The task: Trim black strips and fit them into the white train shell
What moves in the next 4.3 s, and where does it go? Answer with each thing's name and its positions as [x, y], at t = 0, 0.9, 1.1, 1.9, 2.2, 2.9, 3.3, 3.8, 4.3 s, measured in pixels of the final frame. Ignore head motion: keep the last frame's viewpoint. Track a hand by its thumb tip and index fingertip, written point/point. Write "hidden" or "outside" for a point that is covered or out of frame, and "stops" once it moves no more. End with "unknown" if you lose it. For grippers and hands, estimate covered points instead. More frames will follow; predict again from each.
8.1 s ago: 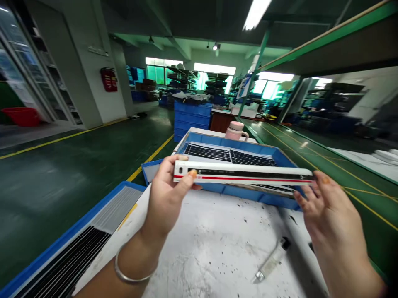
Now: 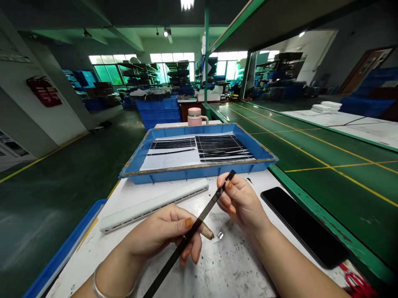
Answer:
long black plastic strip: [192, 233] [215, 174] [210, 174] [203, 178] [202, 178] [135, 197] outside outside outside
utility knife: [220, 235] [220, 235] [220, 235] [220, 235] [220, 235] [220, 235] [224, 236] [207, 271] outside
left hand: [196, 218]/[212, 239] [162, 190]/[165, 178] [159, 189]/[163, 180] [154, 189]/[159, 182] [151, 188]/[157, 182] [47, 173]/[55, 168] outside outside outside
right hand: [225, 180]/[217, 186] [244, 163]/[245, 162] [240, 165]/[242, 164] [236, 166]/[236, 167] [232, 166]/[232, 169] [234, 163]/[229, 166] [225, 227]/[222, 211] [223, 297]/[206, 258] outside

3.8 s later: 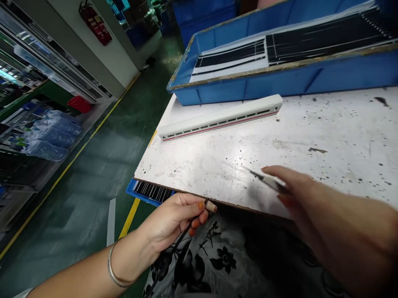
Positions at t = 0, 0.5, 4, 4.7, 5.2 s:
long black plastic strip: [179, 242] [183, 239] [192, 227] stops
utility knife: [271, 182] [226, 202] hidden [219, 202] [219, 202]
left hand: [208, 202]/[215, 209] [210, 200]/[211, 215] [212, 199]/[207, 220] stops
right hand: [279, 209]/[267, 174] [252, 230]/[229, 196] unknown

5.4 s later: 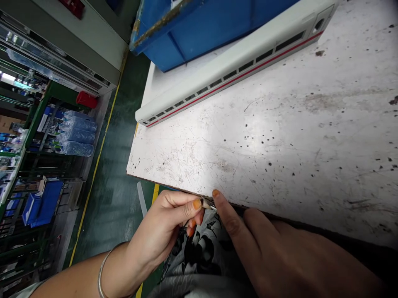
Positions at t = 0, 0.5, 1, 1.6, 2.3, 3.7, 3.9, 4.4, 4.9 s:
long black plastic strip: [178, 242] [178, 242] [178, 240] [178, 241] [177, 242] [170, 259] [171, 259] [174, 257] [175, 251]
right hand: [251, 235]/[221, 194] [251, 232]/[222, 193] [252, 231]/[221, 192] [251, 230]/[224, 198] [251, 231]/[222, 192] [262, 247]/[223, 192] [258, 244]/[222, 191] [250, 243]/[219, 193] [255, 239]/[219, 196]

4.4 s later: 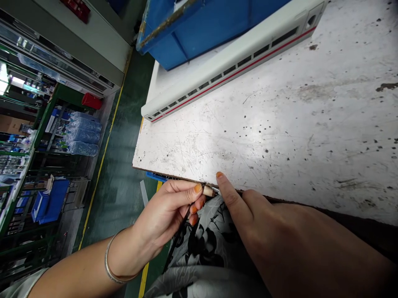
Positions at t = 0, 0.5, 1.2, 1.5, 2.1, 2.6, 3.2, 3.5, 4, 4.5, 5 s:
long black plastic strip: [178, 233] [179, 228] [177, 232] [175, 236] [164, 254] [168, 232] [190, 219] [191, 218] stops
left hand: [208, 187]/[203, 209] [207, 188]/[203, 208] [207, 187]/[206, 205] [205, 186]/[210, 200] [204, 186]/[214, 199] [202, 187]/[209, 201] [203, 185]/[186, 207] [203, 185]/[185, 208] [203, 185]/[199, 204] [202, 185]/[192, 206] [203, 184]/[202, 203]
right hand: [248, 221]/[219, 178] [252, 216]/[220, 181] [252, 227]/[221, 179] [262, 235]/[225, 175] [261, 230]/[224, 178] [254, 214]/[222, 176] [242, 206]/[219, 172] [244, 205]/[220, 173] [245, 210]/[220, 178] [245, 210]/[220, 181] [244, 206]/[219, 173]

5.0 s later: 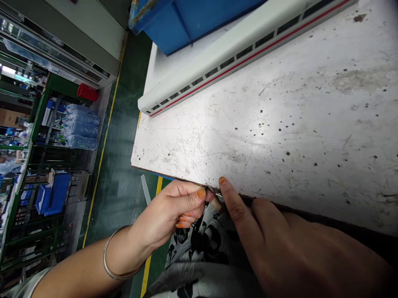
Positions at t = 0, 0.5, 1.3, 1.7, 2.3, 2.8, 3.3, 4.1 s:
right hand: [260, 219]/[229, 178] [267, 223]/[229, 182] [262, 226]/[227, 183] [256, 224]/[229, 185] [246, 218]/[224, 182] [261, 224]/[228, 184] [257, 220]/[226, 182] [258, 222]/[227, 180]

